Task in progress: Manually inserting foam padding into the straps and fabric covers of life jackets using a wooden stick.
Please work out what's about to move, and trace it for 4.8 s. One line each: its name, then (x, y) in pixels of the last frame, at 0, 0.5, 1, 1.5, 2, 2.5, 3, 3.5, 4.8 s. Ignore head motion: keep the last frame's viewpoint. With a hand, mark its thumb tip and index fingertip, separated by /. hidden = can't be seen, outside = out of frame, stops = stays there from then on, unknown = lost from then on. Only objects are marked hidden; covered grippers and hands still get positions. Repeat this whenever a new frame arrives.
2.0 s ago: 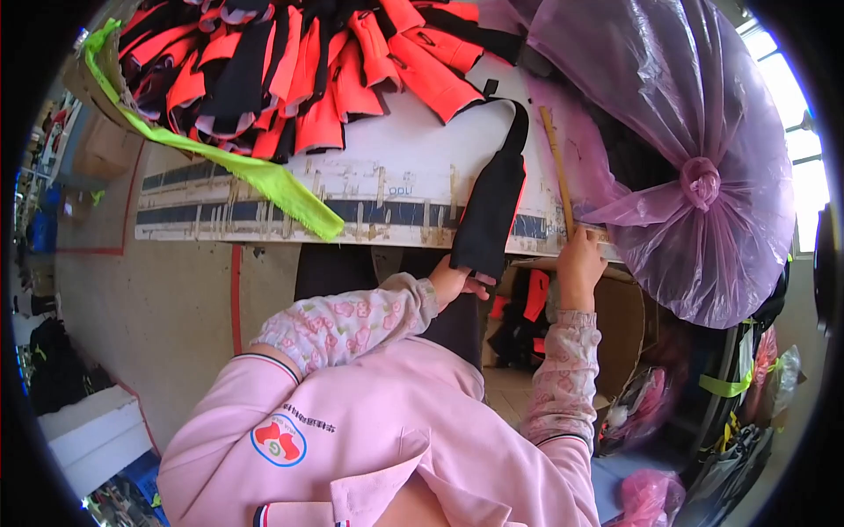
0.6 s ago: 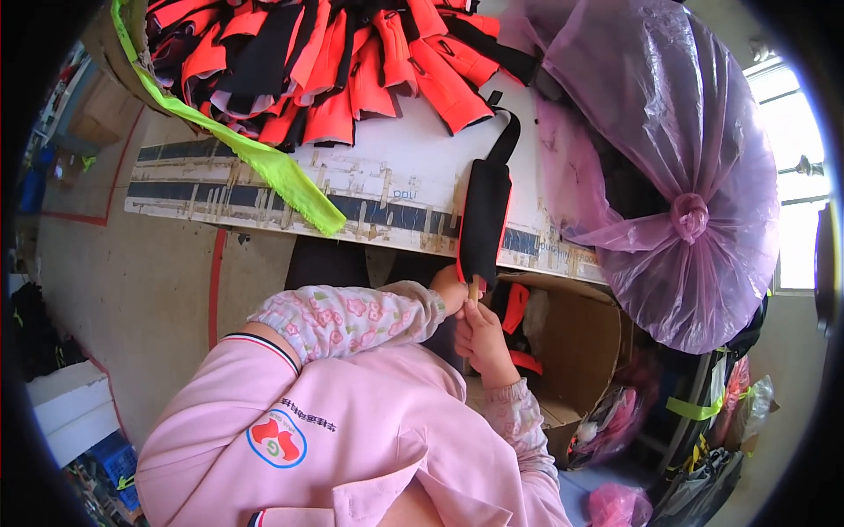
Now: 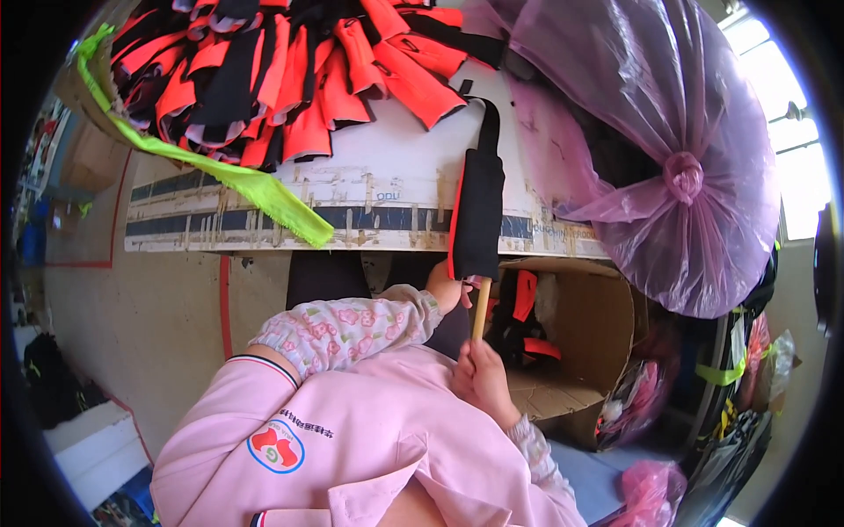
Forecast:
orange and black fabric cover with strap: (476, 215) (469, 211) (462, 189) (462, 198) (468, 205) (472, 193) (473, 191) (466, 190) (472, 197)
wooden stick: (483, 300) (476, 290) (556, 220) (548, 189) stops
gray foam pad: hidden hidden hidden hidden (530, 88) (488, 311) (452, 315) (477, 313) (450, 277)
left hand: (471, 268)/(481, 269) (467, 258)/(476, 268) (454, 240)/(461, 252) (451, 250)/(457, 265) (457, 256)/(463, 271) (468, 241)/(477, 248) (476, 246)/(485, 244) (457, 237)/(467, 241) (453, 231)/(478, 241)
right hand: (479, 339)/(467, 351) (472, 310)/(462, 325) (544, 298)/(537, 296) (518, 111)/(515, 106) (560, 126)/(550, 123) (558, 291)/(565, 253) (459, 334)/(459, 309) (491, 300)/(470, 307) (475, 283)/(473, 251)

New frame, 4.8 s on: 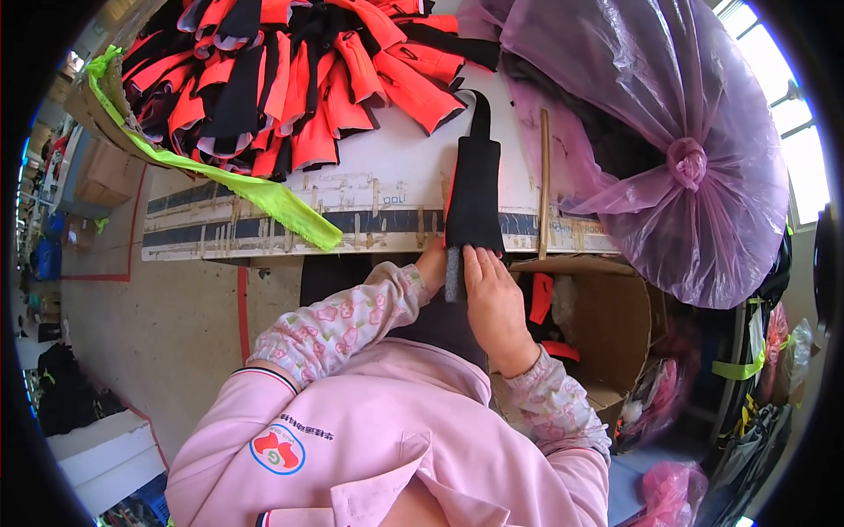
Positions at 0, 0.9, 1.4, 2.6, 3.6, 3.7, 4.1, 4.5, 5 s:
orange and black fabric cover with strap: (473, 195) (466, 203) (467, 189) (470, 197) (459, 198) (458, 199) (456, 197) (456, 194) (451, 213)
left hand: (458, 230)/(484, 239) (466, 263)/(471, 264) (476, 257)/(479, 272) (458, 267)/(463, 264) (452, 250)/(456, 266) (452, 250)/(456, 266) (457, 254)/(458, 273) (443, 239)/(458, 256) (452, 267)/(452, 273)
right hand: (480, 279)/(476, 248) (458, 282)/(461, 277) (463, 273)/(464, 287) (442, 271)/(448, 282) (479, 258)/(472, 235) (485, 253)/(481, 224) (459, 270)/(451, 238) (458, 263)/(453, 240) (424, 198)/(450, 159)

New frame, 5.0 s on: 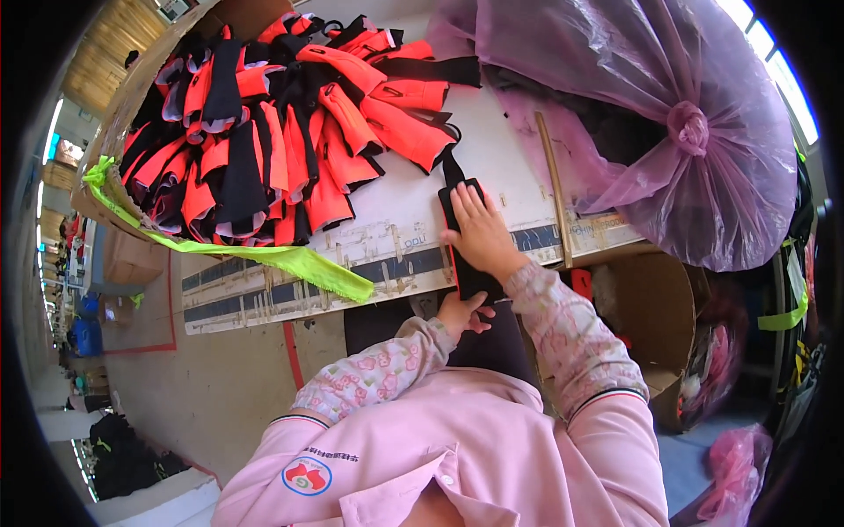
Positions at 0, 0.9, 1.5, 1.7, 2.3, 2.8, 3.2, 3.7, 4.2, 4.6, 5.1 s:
orange and black fabric cover with strap: (472, 244) (523, 242) (509, 269) (639, 285) (606, 352) stops
orange and black fabric cover with strap: (409, 134) (409, 134) (409, 134) (409, 134) (409, 128) (485, 235) (485, 233) (485, 237) (484, 236) (479, 239) (490, 246)
left hand: (484, 294)/(486, 299) (478, 269)/(505, 279) (488, 240)/(492, 220) (497, 278)/(506, 265) (433, 159)/(420, 136) (482, 294)/(487, 275) (483, 279)/(501, 281) (482, 279)/(501, 283) (490, 276)/(502, 272) (487, 280)/(500, 279) (496, 288)/(508, 283)
right hand: (443, 236)/(458, 192) (556, 286)/(555, 268) (552, 307)/(551, 288) (675, 325)/(684, 293) (668, 328)/(669, 313) (508, 283)/(492, 245) (518, 281)/(500, 258) (513, 288)/(504, 262) (516, 285)/(505, 259) (477, 256)/(488, 211) (467, 242)/(483, 197)

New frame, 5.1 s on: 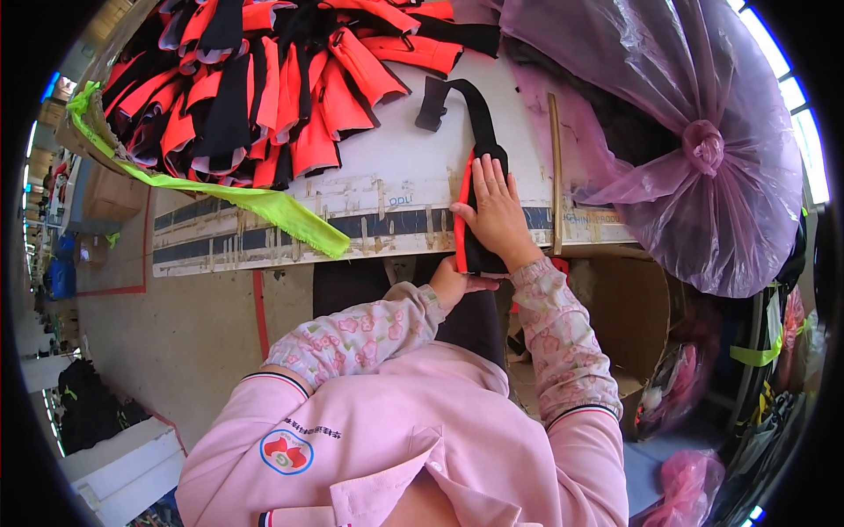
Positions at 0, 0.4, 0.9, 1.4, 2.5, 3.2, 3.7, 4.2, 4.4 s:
wooden stick: (557, 173) (558, 165) (547, 293) (513, 310) (493, 278) (491, 277) (512, 271) (514, 292) (561, 282)
orange and black fabric cover with strap: (481, 213) (480, 211) (476, 213) (480, 216) (488, 205) (466, 205) (459, 212) (452, 203) (448, 191)
left hand: (479, 259)/(492, 256) (477, 249)/(495, 260) (482, 253)/(499, 262) (487, 261)/(500, 267) (487, 258)/(496, 262) (480, 259)/(493, 266) (480, 260)/(488, 272) (473, 252)/(486, 260) (467, 242)/(476, 252)
right hand: (456, 206)/(482, 162) (556, 233)/(572, 217) (572, 345)/(561, 344) (528, 347)/(530, 363) (496, 283)/(485, 300) (496, 284)/(496, 307) (513, 284)/(525, 295) (539, 328)/(548, 340) (576, 340)/(583, 351)

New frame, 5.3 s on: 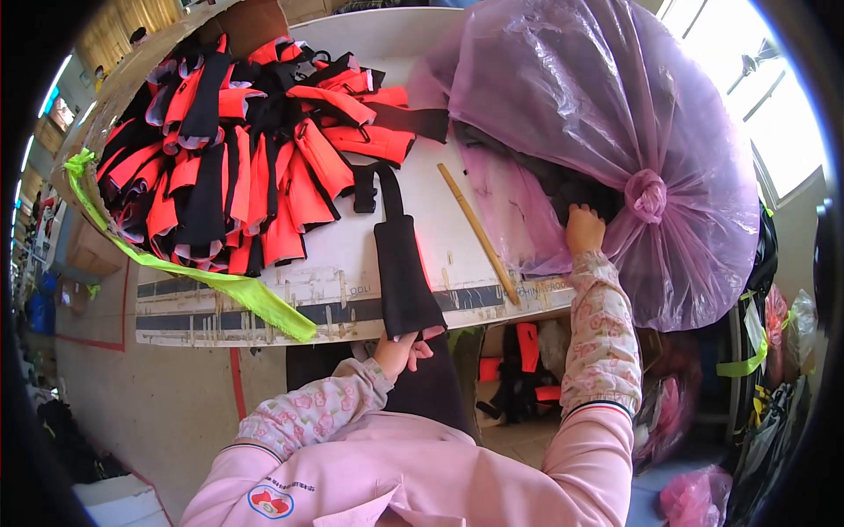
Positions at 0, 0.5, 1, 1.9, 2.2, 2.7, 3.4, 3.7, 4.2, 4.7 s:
orange and black fabric cover with strap: (406, 278) (407, 282) (404, 279) (410, 276) (414, 263) (432, 273) (430, 286) stops
gray foam pad: hidden hidden hidden (569, 218) (468, 356) (429, 345) hidden hidden hidden hidden
left hand: (417, 327)/(427, 330) (416, 331)/(426, 333) (415, 329)/(426, 333) (422, 318)/(432, 323) (426, 307)/(440, 318) (435, 321)/(447, 329) (438, 346)/(446, 348) (436, 345)/(442, 341) (424, 336)/(432, 331) (430, 333)/(440, 336)
right hand: (577, 220)/(577, 214) (560, 208)/(562, 200) (567, 219)/(573, 190) (590, 243)/(596, 221) (549, 378)/(535, 360) (454, 369)/(442, 346) (434, 368)/(440, 363) (416, 339)/(415, 325) (420, 352)/(422, 344) (450, 339)/(439, 312)

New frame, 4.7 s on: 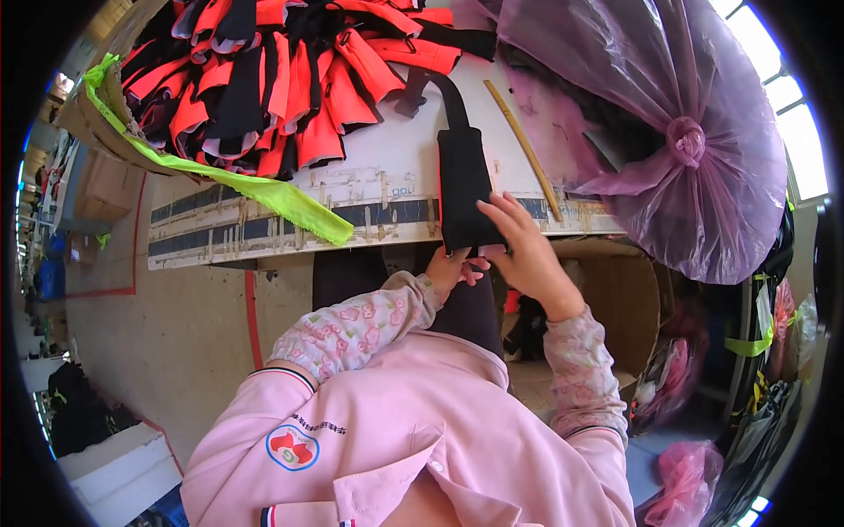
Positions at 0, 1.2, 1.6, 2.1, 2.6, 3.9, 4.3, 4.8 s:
wooden stick: (526, 149) (526, 149) (523, 143) (536, 145) (522, 247) (506, 266) (500, 270) (566, 271)
orange and black fabric cover with strap: (467, 190) (482, 200) (445, 209) (418, 175) (404, 162) (424, 164) (451, 192) (459, 197)
left hand: (470, 243)/(478, 248) (418, 178)/(466, 177) (430, 176)/(448, 163) (358, 133)/(389, 123) (333, 121)/(357, 106) (411, 119)/(415, 115) (464, 160)/(462, 148) (462, 159)/(460, 150)
right hand: (497, 244)/(488, 213) (527, 251)/(519, 226) (555, 208)/(555, 196) (571, 224)/(571, 217) (567, 304)/(557, 312) (532, 283)/(538, 298) (495, 271)/(498, 288) (511, 268)/(518, 280)

